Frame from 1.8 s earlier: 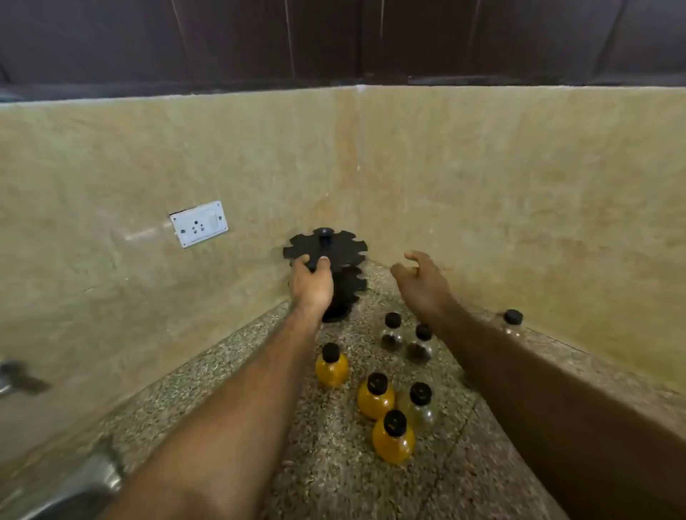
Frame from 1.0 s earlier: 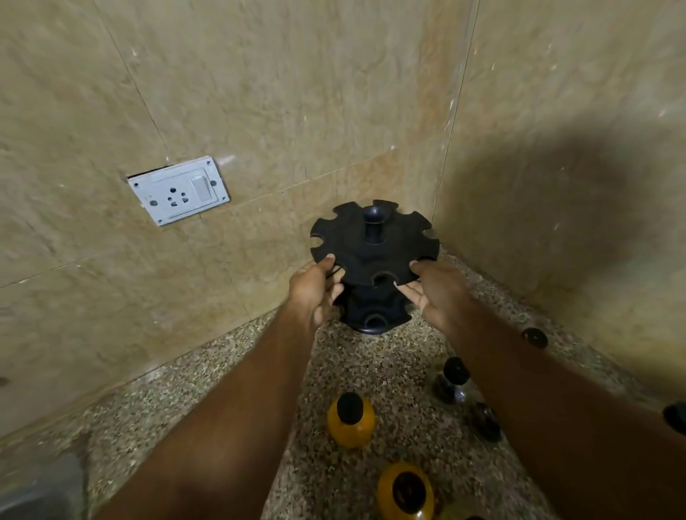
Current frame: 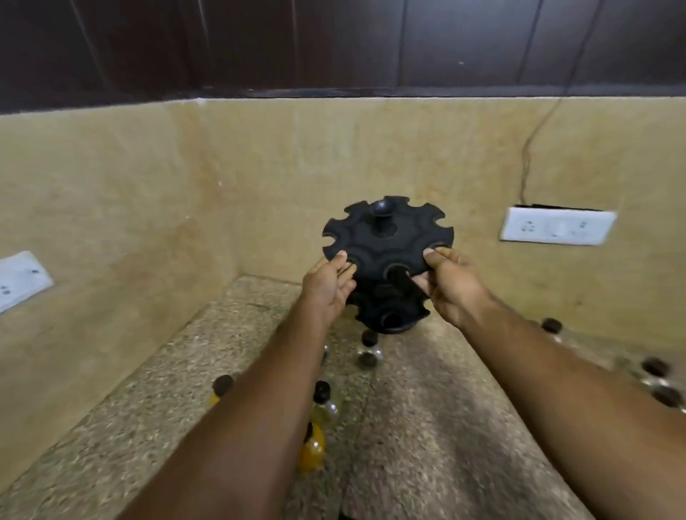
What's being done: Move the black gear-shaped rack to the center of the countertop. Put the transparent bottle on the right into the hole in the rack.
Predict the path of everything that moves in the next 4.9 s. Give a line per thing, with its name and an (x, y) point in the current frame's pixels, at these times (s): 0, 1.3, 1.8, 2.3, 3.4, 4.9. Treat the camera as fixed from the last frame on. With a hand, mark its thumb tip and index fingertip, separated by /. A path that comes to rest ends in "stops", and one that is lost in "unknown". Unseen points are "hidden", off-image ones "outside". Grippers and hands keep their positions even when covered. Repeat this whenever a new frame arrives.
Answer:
black gear-shaped rack: (388, 255) (487, 361) (487, 361) (487, 361) (473, 356) (489, 357)
clear bottle with pale contents: hidden outside outside (658, 466) (519, 420) (473, 438)
left hand: (346, 261)/(340, 262) (584, 498)/(558, 484) outside/(613, 462) (576, 422)/(555, 433) (493, 423)/(501, 438) (658, 460)/(632, 434)
right hand: (425, 254)/(419, 253) (628, 458)/(618, 453) outside (644, 464)/(652, 444) (513, 430)/(515, 401) outside

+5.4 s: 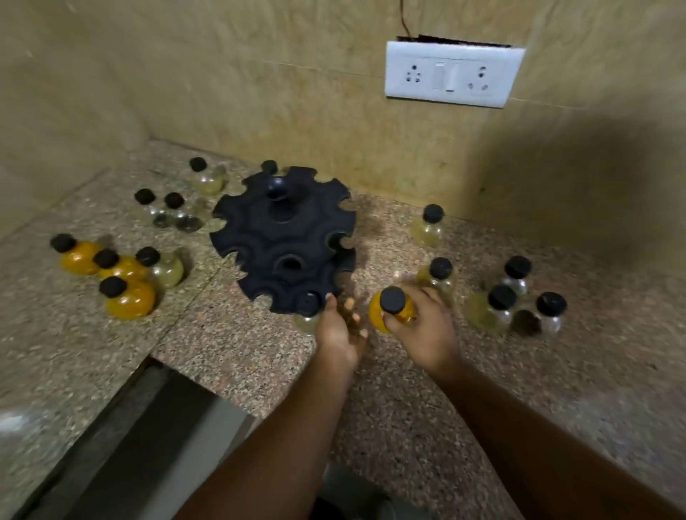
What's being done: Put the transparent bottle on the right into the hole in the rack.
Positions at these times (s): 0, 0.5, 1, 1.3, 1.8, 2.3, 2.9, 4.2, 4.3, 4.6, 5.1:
black gear-shaped rack: (285, 236) (284, 234) (282, 229) (283, 227) (283, 227) (283, 227) (275, 230) (303, 216) (303, 217) stops
orange-yellow round bottle: (390, 309) (325, 309) (326, 301) (292, 297) stops
amber liquid bottle: (435, 278) (435, 278) (435, 278) (435, 278) (433, 278) (398, 282) (329, 297) (342, 287) (343, 287) (298, 304) (298, 304)
left hand: (334, 293)/(353, 298) (296, 303)/(308, 316) (303, 308)/(314, 313) (358, 322)/(365, 334) (404, 357)/(403, 290) (365, 275)/(367, 279) (299, 297)/(313, 305) (320, 288)/(327, 297) (329, 295)/(339, 306) (394, 311)/(392, 308) (461, 360)/(450, 299)
right hand: (384, 319)/(392, 288) (319, 313)/(326, 285) (314, 300)/(330, 268) (378, 302)/(398, 278) (424, 278)/(442, 264) (393, 281)/(404, 261) (326, 301)/(328, 270) (327, 284)/(341, 254) (334, 287)/(347, 254) (412, 309)/(426, 295) (483, 306)/(524, 293)

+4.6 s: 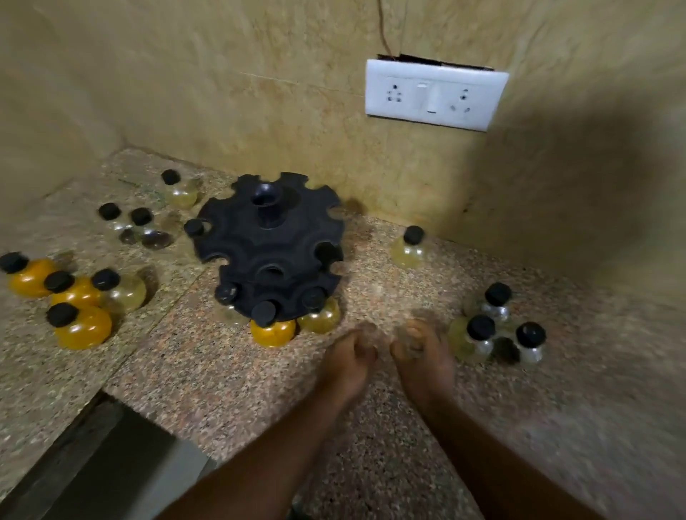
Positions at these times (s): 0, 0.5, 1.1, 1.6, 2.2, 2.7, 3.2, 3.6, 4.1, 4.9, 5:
black gear-shaped rack: (272, 241) (272, 241) (272, 241) (274, 245) (271, 245) (259, 246) stops
pale yellow bottle: (472, 339) (473, 339) (430, 318) (327, 320) (322, 310) (290, 321) stops
clear bottle with dark contents: (521, 344) (521, 344) (521, 344) (521, 344) (521, 344) (521, 344) (529, 348) (513, 348) (396, 311) (312, 316) (313, 314)
left hand: (373, 342)/(372, 337) (443, 393)/(433, 326) (371, 281)/(367, 286) (307, 312)/(316, 315) (293, 319)/(310, 326) (411, 348)/(415, 348) (470, 404)/(466, 338) (471, 348)/(452, 316) (336, 294)/(356, 303) (282, 321)/(292, 337) (283, 320)/(294, 337)
right hand: (392, 341)/(407, 325) (466, 340)/(508, 327) (427, 320)/(445, 302) (328, 325)/(332, 293) (309, 311)/(325, 281) (431, 338)/(440, 331) (511, 345)/(557, 337) (498, 341)/(530, 329) (386, 316)/(396, 291) (302, 319)/(311, 288) (302, 317)/(313, 286)

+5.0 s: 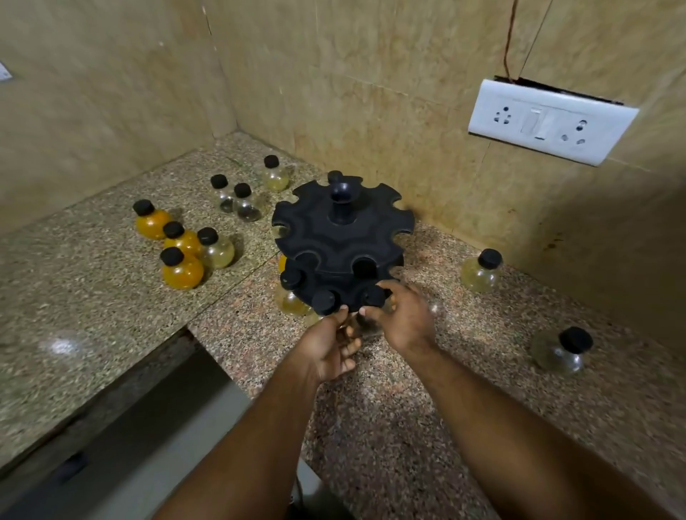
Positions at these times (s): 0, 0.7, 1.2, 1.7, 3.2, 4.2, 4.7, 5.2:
clear black-capped bottle: (563, 351) (563, 351) (562, 350) (540, 342) (365, 315) hidden hidden (336, 313)
light yellow liquid bottle: (482, 271) (482, 271) (482, 271) (482, 271) (482, 271) (482, 272) (486, 286) (470, 311)
left hand: (346, 306)/(353, 323) (455, 350)/(457, 344) (508, 413)/(522, 350) (494, 325)/(488, 318) (346, 313)/(359, 324) (506, 277)/(494, 253) (506, 284)/(508, 255) (459, 285)/(443, 282)
right hand: (363, 308)/(378, 282) (496, 345)/(517, 341) (556, 345)/(595, 342) (537, 336)/(568, 325) (358, 309)/(377, 286) (490, 334)/(523, 317) (488, 326)/(529, 310) (471, 307)/(483, 290)

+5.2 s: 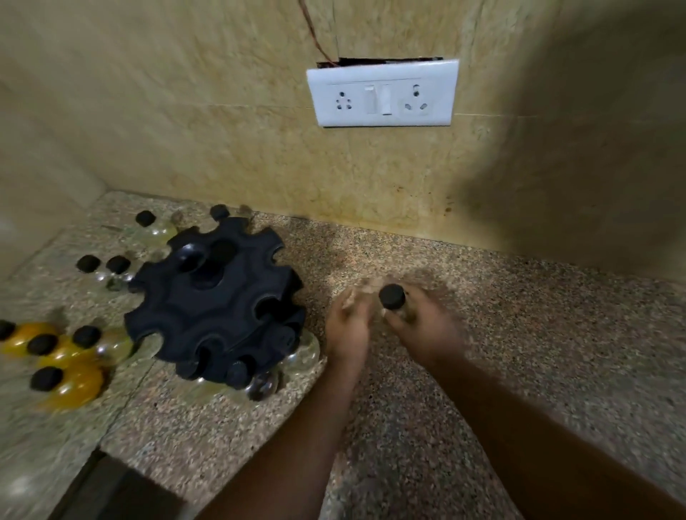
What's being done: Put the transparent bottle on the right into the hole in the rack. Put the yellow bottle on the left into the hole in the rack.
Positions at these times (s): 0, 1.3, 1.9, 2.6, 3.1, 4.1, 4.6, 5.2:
black gear-shaped rack: (214, 300) (234, 294) (283, 267) (284, 269) (284, 269) (284, 269) (285, 267) (292, 265)
light yellow liquid bottle: (393, 305) (290, 364) (255, 341) stops
clear bottle with dark spice: hidden (177, 282) (177, 282) (177, 282) (180, 278) (260, 386) (305, 353) (308, 346)
left hand: (366, 291)/(354, 289) (252, 372)/(250, 394) (228, 362)/(239, 363) (159, 322)/(143, 308) (171, 285)/(169, 261) (227, 366)/(229, 373) (259, 351)/(264, 363) (257, 356)/(271, 362)
right hand: (384, 309)/(392, 285) (263, 378)/(288, 332) (266, 377)/(279, 354) (162, 390)/(185, 347) (147, 387)/(187, 335) (222, 401)/(247, 365) (287, 367)/(298, 333) (281, 355)/(302, 324)

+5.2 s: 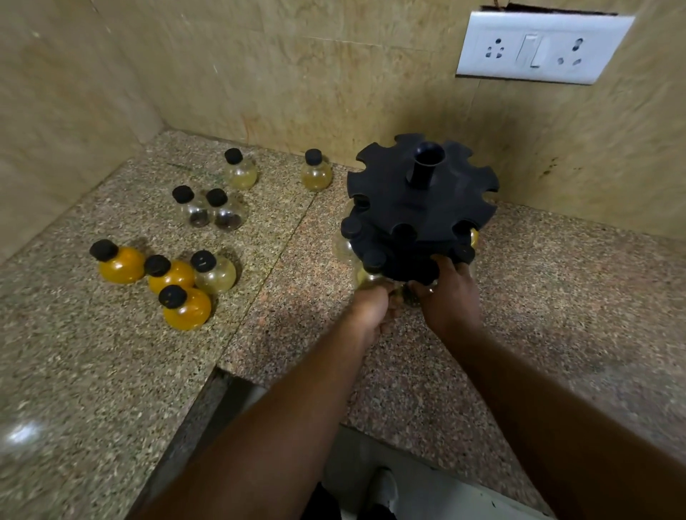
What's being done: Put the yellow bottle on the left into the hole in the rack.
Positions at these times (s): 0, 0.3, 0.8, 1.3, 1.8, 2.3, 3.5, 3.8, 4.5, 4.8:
black gear-shaped rack: (418, 206) (422, 205) (422, 205) (422, 205) (422, 205) (425, 194) (434, 200) stops
orange-yellow round bottle: (185, 308) (185, 308) (185, 308) (193, 305) (278, 288) (396, 264) (357, 215) stops
pale yellow bottle: (214, 272) (214, 272) (214, 272) (214, 272) (214, 272) (214, 272) (214, 272) (214, 272) (222, 269) (254, 268)
left hand: (388, 286)/(401, 291) (339, 324)/(349, 320) (212, 333)/(174, 342) (185, 302)/(166, 289) (278, 293)/(264, 269) (402, 258)/(394, 225) (281, 266)/(272, 256) (229, 289)/(209, 285) (216, 261)/(202, 245) (249, 264)/(235, 245)
right hand: (415, 285)/(433, 259) (360, 321)/(381, 294) (235, 350)/(263, 306) (218, 353)/(250, 307) (294, 283)/(314, 272) (443, 227)/(432, 242) (317, 270)/(311, 275) (253, 298)/(273, 279) (227, 324)/(262, 278) (266, 281)/(294, 261)

